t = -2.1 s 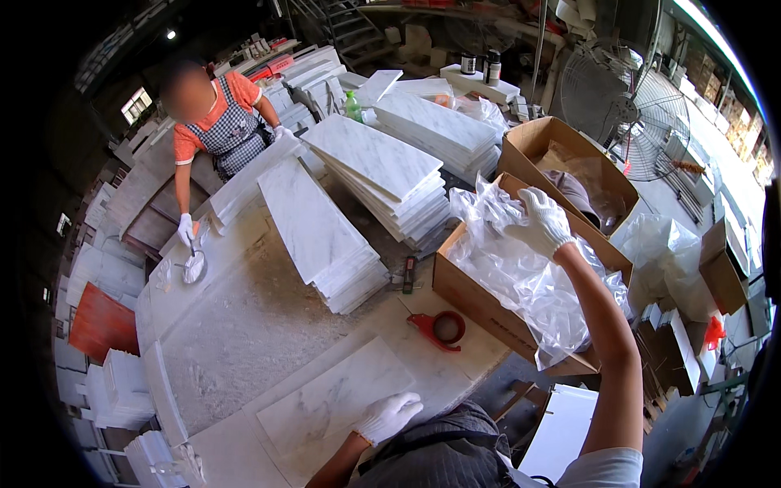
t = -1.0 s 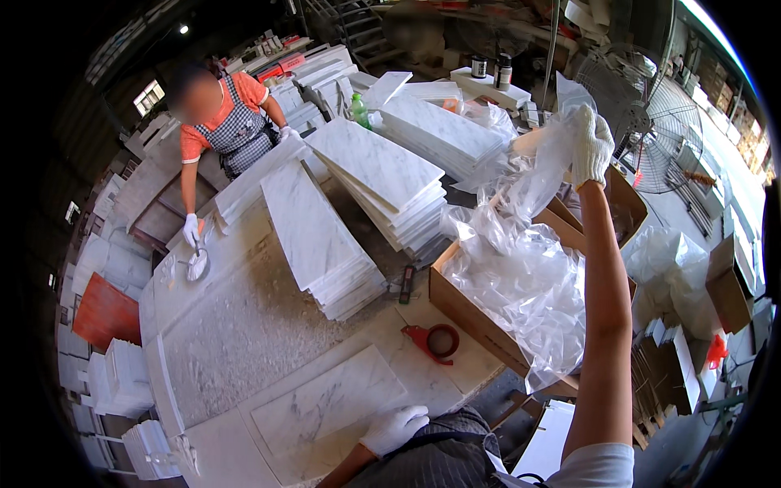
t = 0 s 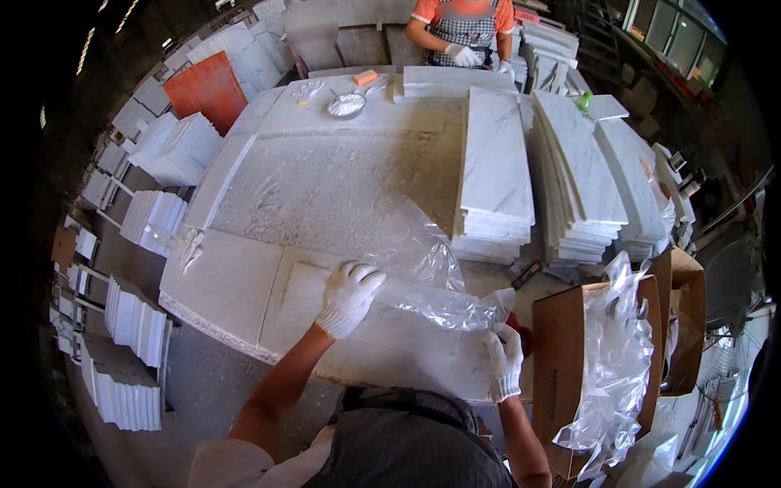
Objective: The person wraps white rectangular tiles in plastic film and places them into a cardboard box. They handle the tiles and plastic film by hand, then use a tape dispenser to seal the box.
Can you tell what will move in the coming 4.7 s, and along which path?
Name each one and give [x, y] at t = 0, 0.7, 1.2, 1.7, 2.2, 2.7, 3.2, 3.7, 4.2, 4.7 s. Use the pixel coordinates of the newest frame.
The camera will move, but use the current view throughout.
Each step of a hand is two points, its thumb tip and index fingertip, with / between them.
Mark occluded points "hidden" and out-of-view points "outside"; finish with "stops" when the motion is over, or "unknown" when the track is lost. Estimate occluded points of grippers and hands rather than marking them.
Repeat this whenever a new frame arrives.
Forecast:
clear plastic film sheet: [421, 278] [403, 321] [369, 334] [369, 329] [369, 336] [370, 352] [373, 357] [362, 355] [357, 347] [359, 342]
left hand: [377, 287]/[383, 276] [373, 334]/[380, 327] [303, 367]/[306, 359] [401, 338]/[408, 319] [417, 353]/[422, 328] [402, 335]/[402, 320] [424, 363]/[437, 342] [395, 367]/[403, 347] [352, 395]/[364, 391] [302, 324]/[294, 307]
right hand: [496, 336]/[503, 326] [419, 321]/[436, 305] [452, 323]/[461, 322] [451, 335]/[471, 327] [393, 375]/[436, 346] [424, 409]/[427, 404] [423, 427]/[423, 419] [427, 350]/[437, 331] stops

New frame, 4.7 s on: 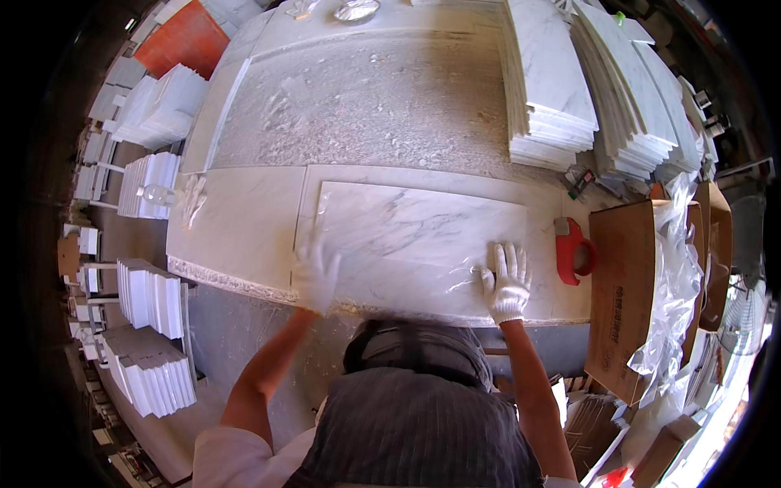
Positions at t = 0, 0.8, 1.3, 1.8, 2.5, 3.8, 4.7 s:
clear plastic film sheet: [409, 268] [412, 260] [410, 260] [407, 259] [409, 262] [401, 261] [460, 264]
left hand: [338, 259]/[326, 240] [321, 209]/[314, 212] [318, 207]/[312, 213] [317, 207]/[310, 208] [342, 212]/[327, 192] [323, 203]/[309, 184] [577, 129]/[586, 121]
right hand: [483, 270]/[499, 246] [483, 266]/[498, 245] [486, 263]/[499, 242] [489, 258]/[501, 238] [488, 259]/[501, 239] [489, 244]/[498, 220] [484, 248]/[494, 224]

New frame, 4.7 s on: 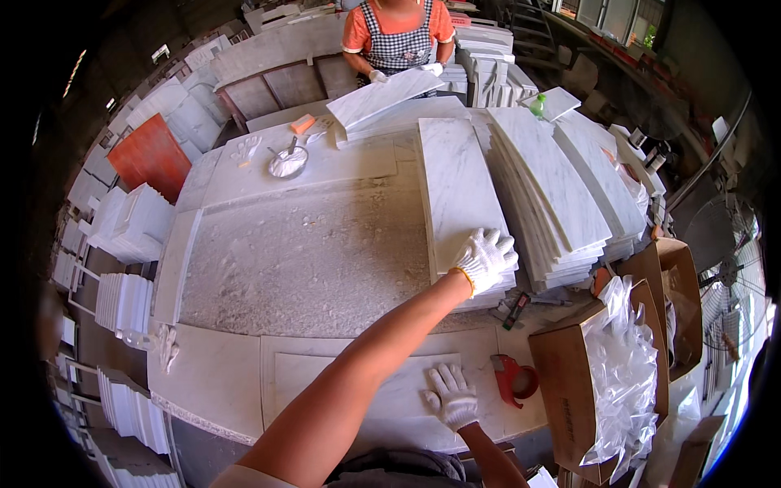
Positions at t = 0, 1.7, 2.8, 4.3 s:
clear plastic film sheet: [409, 409] [379, 425] [374, 435] [374, 435]
white marble tile: [461, 193] [379, 376] [362, 388] [361, 387]
left hand: [500, 268]/[509, 255] [319, 404]/[308, 394] [336, 410]/[345, 401] [330, 355]/[315, 335]
right hand: [427, 393]/[434, 370] [451, 379]/[456, 360] [455, 378]/[467, 354] [475, 344]/[498, 322]

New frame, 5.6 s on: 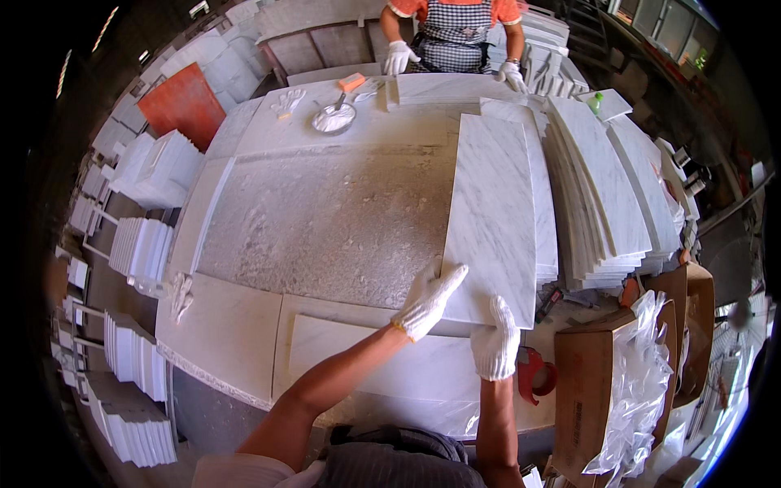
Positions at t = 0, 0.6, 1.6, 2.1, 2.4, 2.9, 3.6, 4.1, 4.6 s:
clear plastic film sheet: [397, 412] [397, 412] [397, 412] [397, 412] [385, 415] [381, 413] [381, 414] [371, 419] [378, 367]
white marble tile: [491, 220] [385, 373] [392, 358] stops
left hand: [463, 267]/[460, 276] [317, 372]/[329, 361] [317, 346]/[295, 328] [312, 347]/[290, 328] [306, 345]/[289, 328] [303, 383]/[287, 371] [305, 381]/[303, 379] [287, 374]/[307, 373] [299, 309]/[301, 294]
right hand: [484, 309]/[494, 291] [480, 382]/[483, 371] [481, 346]/[500, 346] [488, 375]/[501, 367] [476, 377]/[491, 372] [465, 415]/[489, 407] [464, 413]/[476, 413] [461, 415]/[455, 413] [503, 342]/[507, 321]

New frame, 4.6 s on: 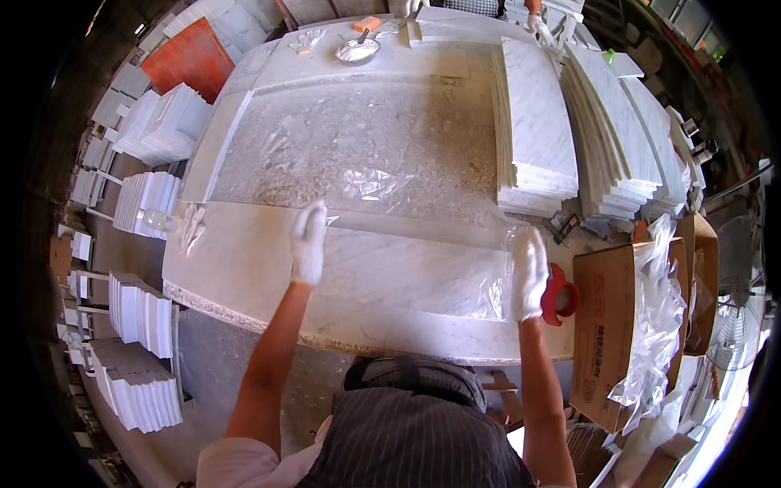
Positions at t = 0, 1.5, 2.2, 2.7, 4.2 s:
clear plastic film sheet: [415, 250] [423, 263] [425, 264] [441, 270] [413, 255]
white marble tile: [538, 107] [538, 107] [538, 107] [539, 110] [450, 275]
left hand: [321, 214]/[323, 202] [365, 260]/[359, 237] [508, 141]/[483, 125] [530, 114]/[503, 110] [338, 300]/[354, 285]
right hand: [529, 249]/[531, 231] [503, 243]/[503, 255] [496, 242]/[499, 251] [498, 249]/[502, 260] [499, 244]/[502, 251]

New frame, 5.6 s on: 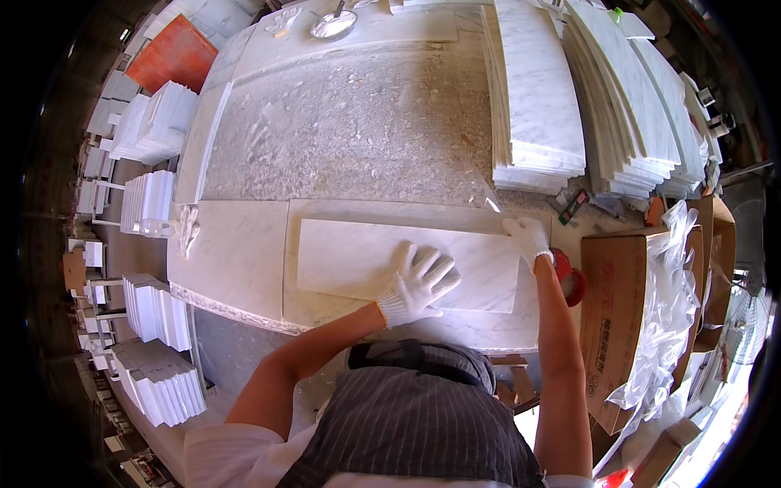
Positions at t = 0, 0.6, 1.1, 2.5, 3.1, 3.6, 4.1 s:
clear plastic film sheet: [421, 220] [422, 218] [424, 216] [463, 225] [459, 225] [438, 224] [421, 221]
white marble tile: [406, 265] [405, 267] [406, 264] [439, 252] stops
white marble tile: [538, 76] [538, 76] [538, 76] [540, 77] [528, 71] [502, 79] [504, 74]
left hand: [442, 316]/[457, 278] [317, 245]/[296, 232] [310, 243]/[309, 242] [560, 160]/[567, 152] [559, 171]/[560, 157] [503, 65]/[481, 69] [506, 54]/[496, 59]
right hand: [507, 223]/[511, 234] [504, 225]/[510, 224] [500, 224]/[504, 220] stops

